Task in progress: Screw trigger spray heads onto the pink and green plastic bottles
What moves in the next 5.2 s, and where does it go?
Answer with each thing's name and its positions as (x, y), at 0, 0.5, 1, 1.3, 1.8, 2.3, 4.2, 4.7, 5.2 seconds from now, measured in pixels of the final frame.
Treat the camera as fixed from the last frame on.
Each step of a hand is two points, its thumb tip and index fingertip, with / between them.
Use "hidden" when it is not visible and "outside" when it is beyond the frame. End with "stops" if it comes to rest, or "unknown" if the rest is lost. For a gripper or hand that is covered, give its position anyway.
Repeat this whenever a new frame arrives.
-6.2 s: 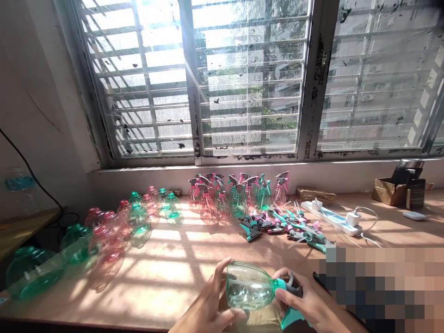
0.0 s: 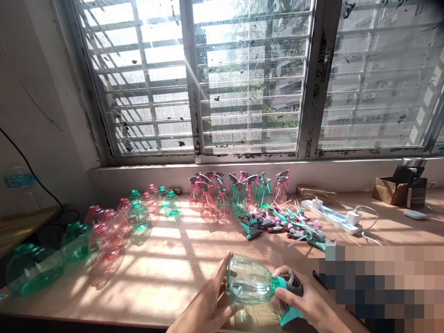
green plastic bottle: (249, 280) (249, 279) (249, 282) (249, 282) (249, 282) (249, 284) hidden (199, 250) (186, 210)
teal and grey spray head: (289, 290) (289, 289) (289, 290) (289, 291) (291, 294) (292, 295) hidden (201, 225) (188, 190)
right hand: (276, 290)/(274, 281) (276, 287)/(274, 279) (277, 290)/(275, 281) (276, 288)/(274, 281) (277, 285)/(278, 291) (277, 283)/(281, 293) unknown

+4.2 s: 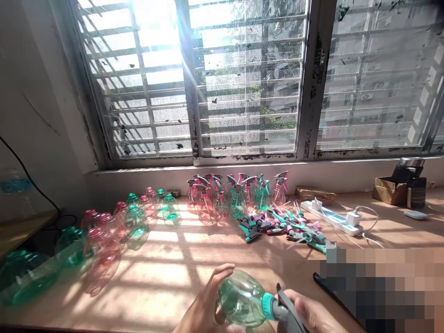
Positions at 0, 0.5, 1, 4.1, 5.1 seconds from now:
green plastic bottle: hidden (197, 254) (184, 213) (192, 206) (192, 206)
teal and grey spray head: hidden (200, 228) (187, 193) (191, 189) (191, 189)
pile of spray heads: (282, 226) (282, 226) (282, 226) (274, 242) (276, 242)

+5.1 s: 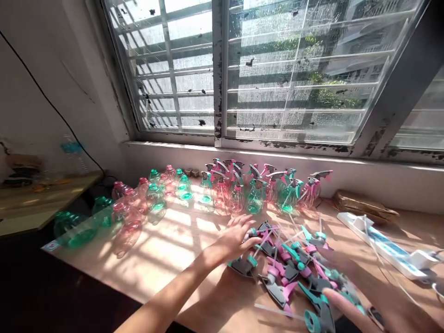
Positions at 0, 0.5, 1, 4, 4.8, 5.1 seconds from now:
pink plastic bottle: (126, 222) (125, 219) (162, 237) (231, 283) (236, 278) (237, 278)
left hand: (260, 239)/(258, 223) (143, 210)/(130, 199) (176, 236)/(164, 214) (222, 277)/(224, 250) (220, 273)/(224, 262) (225, 282)/(222, 270)

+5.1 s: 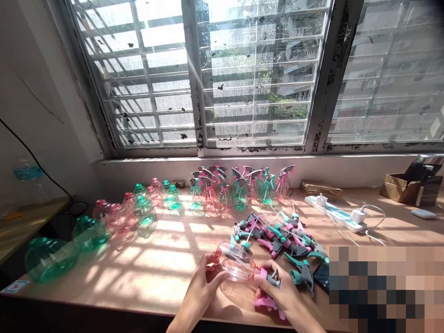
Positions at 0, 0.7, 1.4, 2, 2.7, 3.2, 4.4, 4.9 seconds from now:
left hand: (226, 269)/(222, 262) (221, 270)/(217, 260) (222, 271)/(220, 260) (219, 269)/(219, 251) (218, 270)/(218, 254) (219, 268)/(218, 255) (225, 277)/(220, 252) (225, 275)/(221, 250)

